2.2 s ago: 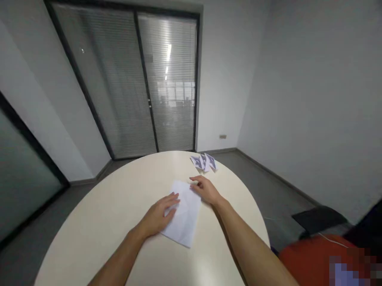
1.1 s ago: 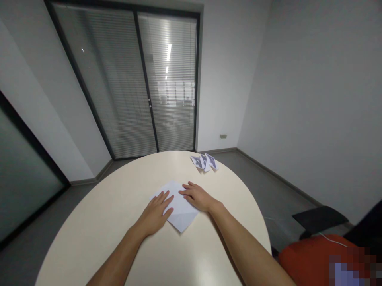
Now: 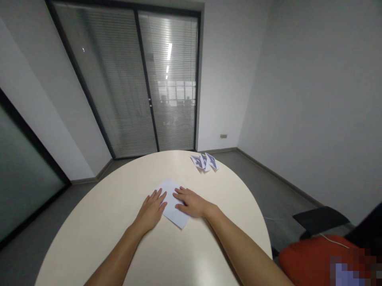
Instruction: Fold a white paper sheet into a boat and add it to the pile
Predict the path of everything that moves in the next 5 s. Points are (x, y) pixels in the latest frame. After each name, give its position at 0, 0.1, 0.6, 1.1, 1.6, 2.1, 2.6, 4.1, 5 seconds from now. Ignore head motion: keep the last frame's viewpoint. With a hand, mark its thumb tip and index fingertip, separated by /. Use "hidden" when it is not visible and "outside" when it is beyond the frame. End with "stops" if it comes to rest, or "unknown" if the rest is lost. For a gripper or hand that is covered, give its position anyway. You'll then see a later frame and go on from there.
white paper sheet: (174, 203) (174, 204) (174, 203) (174, 200) (173, 201) (172, 199) (171, 197) stops
left hand: (165, 202)/(166, 193) (164, 202)/(166, 193) (166, 205)/(169, 196) (166, 204)/(169, 195) (164, 204)/(167, 195) (163, 203)/(165, 194) (163, 202)/(166, 194) (166, 206)/(168, 208) (167, 206)/(173, 203)
right hand: (176, 208)/(172, 195) (176, 207)/(172, 195) (185, 194)/(181, 187) (177, 201)/(169, 194) (180, 200)/(176, 197) (177, 207)/(174, 202) (178, 228)/(173, 200) (188, 200)/(192, 205) (188, 198)/(187, 194)

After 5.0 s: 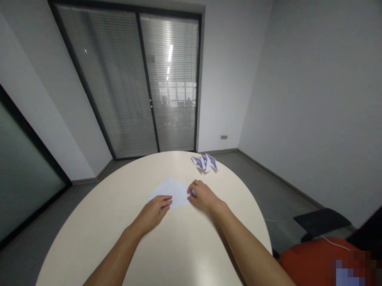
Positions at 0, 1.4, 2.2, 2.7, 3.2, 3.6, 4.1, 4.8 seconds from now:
left hand: (169, 206)/(175, 203) (170, 211)/(175, 204) (171, 210)/(176, 204) (170, 211)/(175, 203) (170, 210)/(176, 201) (167, 212)/(178, 202) (169, 215)/(179, 204) (165, 213)/(173, 207)
right hand: (189, 198)/(188, 194) (189, 193)/(184, 187) (191, 189)/(186, 180) (183, 198)/(177, 198) (180, 203)/(178, 194) (174, 211)/(176, 193) (187, 194)/(183, 189) (185, 195)/(182, 191)

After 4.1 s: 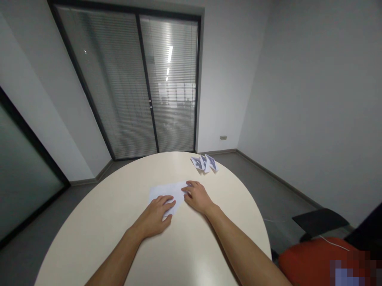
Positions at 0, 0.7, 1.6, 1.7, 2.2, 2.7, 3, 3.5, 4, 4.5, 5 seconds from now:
white paper sheet: (170, 197) (171, 197) (173, 197) (173, 197) (173, 197) (173, 197) (173, 196) (175, 198) (184, 209) (184, 213) (184, 213)
left hand: (169, 215)/(178, 204) (165, 213)/(172, 208) (172, 212)/(175, 211) (173, 213)/(175, 214) (166, 201)/(168, 189) (170, 208)/(174, 207) (173, 208)/(173, 202) (168, 209)/(174, 199) (171, 212)/(180, 206) (173, 212)/(178, 205) (172, 214)/(178, 209)
right hand: (186, 195)/(182, 190) (184, 195)/(181, 191) (183, 195)/(180, 192) (183, 195)/(180, 191) (181, 199)/(179, 193) (180, 201)/(179, 194) (182, 196)/(185, 197) (181, 201)/(176, 198) (181, 204)/(177, 198) (184, 199)/(177, 196) (186, 197)/(185, 195)

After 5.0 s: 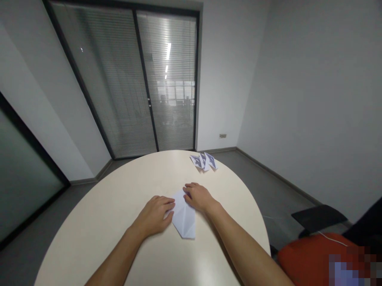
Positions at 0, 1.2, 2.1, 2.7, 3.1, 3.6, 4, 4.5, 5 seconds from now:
white paper sheet: (183, 212) (179, 208) (177, 203) (179, 205) (181, 206) (177, 201) stops
left hand: (172, 212)/(177, 208) (174, 214)/(179, 200) (167, 207)/(176, 200) (167, 210)/(179, 203) (173, 214)/(181, 204) (174, 212)/(176, 199) (174, 212)/(175, 198) (175, 212)/(176, 198) (174, 210)/(174, 195)
right hand: (186, 196)/(184, 194) (181, 198)/(176, 200) (184, 198)/(180, 198) (188, 196)/(186, 198) (183, 197)/(180, 198) unknown

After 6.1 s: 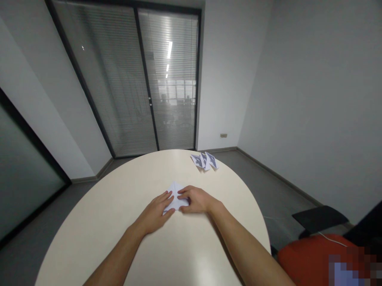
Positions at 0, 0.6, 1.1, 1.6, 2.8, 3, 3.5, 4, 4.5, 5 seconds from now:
left hand: (174, 210)/(175, 198) (167, 203)/(170, 200) (160, 200)/(165, 193) (162, 203)/(171, 202) (172, 206)/(175, 199) (172, 208)/(175, 200) (172, 209)/(175, 202) (168, 211)/(174, 201) (174, 215)/(177, 204) (168, 203)/(174, 202)
right hand: (181, 211)/(177, 199) (185, 207)/(184, 202) (189, 194)/(186, 193) (189, 195)/(182, 193) (183, 202)/(184, 205) (183, 199)/(179, 192) (188, 194)/(181, 190) (188, 196)/(182, 197) (187, 203)/(185, 202) (186, 199)/(179, 190)

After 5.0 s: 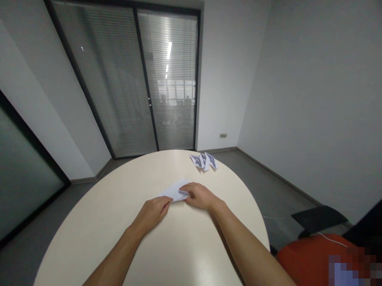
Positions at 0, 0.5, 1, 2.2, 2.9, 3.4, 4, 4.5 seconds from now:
left hand: (168, 204)/(174, 203) (163, 197)/(166, 197) (160, 193)/(161, 188) (160, 200)/(165, 194) (171, 204)/(176, 199) (172, 207)/(175, 200) (169, 205)/(172, 199) (163, 201)/(162, 196)
right hand: (186, 199)/(179, 191) (185, 192)/(185, 195) (187, 188)/(186, 187) (191, 190)/(187, 184) (180, 200)/(175, 193) (191, 193)/(190, 191) (193, 192)/(194, 188) (193, 193)/(194, 188)

